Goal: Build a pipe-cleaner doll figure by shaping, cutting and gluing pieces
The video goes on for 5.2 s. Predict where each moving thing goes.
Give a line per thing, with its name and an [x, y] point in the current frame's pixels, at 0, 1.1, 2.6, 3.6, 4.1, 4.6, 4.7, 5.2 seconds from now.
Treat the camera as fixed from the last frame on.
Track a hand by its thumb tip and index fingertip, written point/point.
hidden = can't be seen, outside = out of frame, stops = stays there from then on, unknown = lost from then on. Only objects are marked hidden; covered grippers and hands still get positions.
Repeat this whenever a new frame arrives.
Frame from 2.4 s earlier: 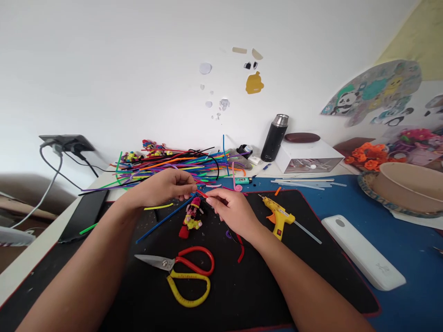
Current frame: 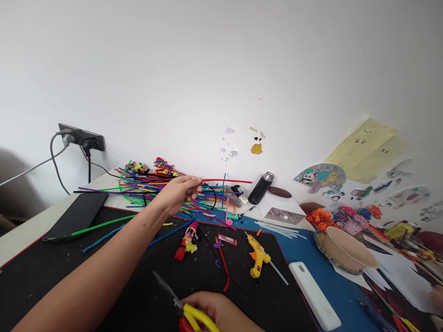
scissors with red and yellow handles: hidden [216, 222] [226, 224] stops
red pipe cleaner: [224, 181] [221, 180] [235, 204] [231, 205] [233, 201] [232, 202] [232, 202] [225, 206]
left hand: [205, 179]/[199, 187] [203, 179]/[196, 188] [222, 200]/[212, 207] [223, 201]/[211, 205] [221, 202]/[207, 210] [219, 200]/[206, 209] [220, 200]/[207, 209] [220, 194]/[207, 205]

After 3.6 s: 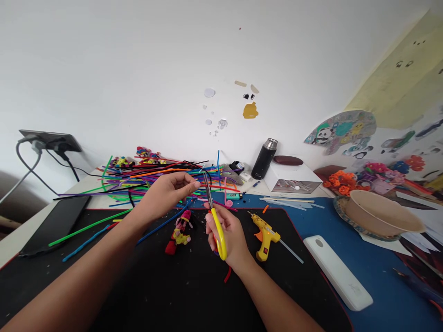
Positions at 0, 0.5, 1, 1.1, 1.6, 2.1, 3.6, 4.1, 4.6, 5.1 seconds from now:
red pipe cleaner: [218, 187] [220, 182] [220, 184] [220, 184] [210, 190] [215, 203] [216, 204] [216, 203] [217, 204] [211, 199]
left hand: [205, 185]/[194, 191] [203, 186]/[189, 198] [201, 184]/[188, 197] [202, 184]/[189, 197] [198, 177]/[188, 192] [201, 187]/[190, 199] [197, 184]/[187, 195] [199, 186]/[189, 197] [200, 182]/[193, 198] [199, 179]/[188, 196]

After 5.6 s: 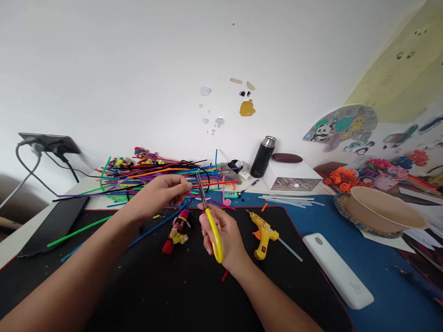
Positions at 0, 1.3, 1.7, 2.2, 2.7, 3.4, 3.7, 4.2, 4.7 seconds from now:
scissors with red and yellow handles: [207, 211] [206, 224] [212, 215] [175, 258] [156, 289] [161, 285] stops
red pipe cleaner: [211, 202] [212, 203] [211, 202] [168, 161] [165, 166] [207, 205] [208, 203] [211, 202] [211, 198]
left hand: [197, 186]/[183, 197] [198, 199]/[187, 205] [194, 188]/[184, 196] [163, 162]/[153, 174] [174, 170]/[164, 182] [208, 205]/[197, 210] [211, 195]/[200, 210] [212, 203]/[201, 212] [210, 199]/[206, 199]
right hand: [194, 217]/[195, 208] [194, 225]/[197, 224] [202, 219]/[202, 217] [162, 278]/[169, 262] [152, 295]/[154, 282] [211, 200]/[210, 212] [213, 198]/[213, 211] [216, 197]/[216, 210] [213, 199]/[212, 209]

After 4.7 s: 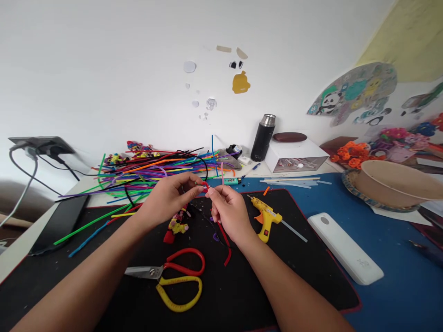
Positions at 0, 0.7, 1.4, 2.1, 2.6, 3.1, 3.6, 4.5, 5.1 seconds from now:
right hand: [207, 188]/[208, 198] [204, 191]/[206, 202] [204, 191]/[206, 202] [203, 191]/[206, 203] [204, 191]/[204, 203] [203, 193]/[203, 204] [203, 193]/[203, 204] [204, 193]/[203, 206] [206, 189]/[207, 195]

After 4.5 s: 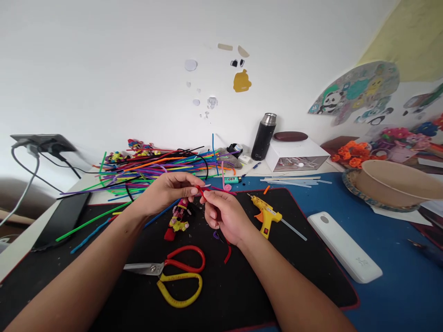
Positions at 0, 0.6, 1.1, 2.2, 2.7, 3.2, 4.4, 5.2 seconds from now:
left hand: [201, 191]/[203, 187] [201, 184]/[196, 189] [206, 192]/[201, 193] [207, 194]/[200, 195] [203, 190]/[197, 196] [201, 187]/[197, 191] [210, 188]/[203, 188] [211, 190]/[201, 191]
right hand: [204, 191]/[203, 203] [206, 187]/[208, 193] [204, 190]/[206, 195] [208, 188]/[210, 194] [203, 199]/[205, 202] [202, 195]/[204, 199] [208, 187]/[209, 192] [210, 185]/[212, 191]

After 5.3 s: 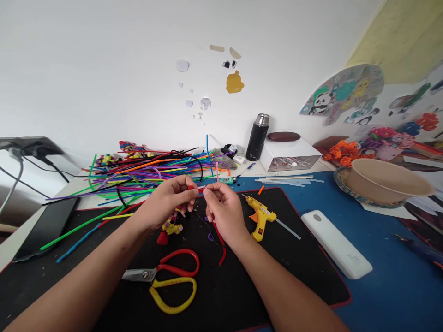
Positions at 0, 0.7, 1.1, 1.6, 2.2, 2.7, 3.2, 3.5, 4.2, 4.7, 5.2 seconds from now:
right hand: [203, 187]/[206, 194] [199, 198]/[200, 203] [196, 195]/[198, 199] [199, 191]/[202, 195] [200, 192]/[203, 197] [197, 201]/[198, 205] [198, 191]/[201, 194] [202, 188]/[205, 192] [203, 189]/[206, 193] [202, 192]/[206, 195] [199, 200]/[201, 202]

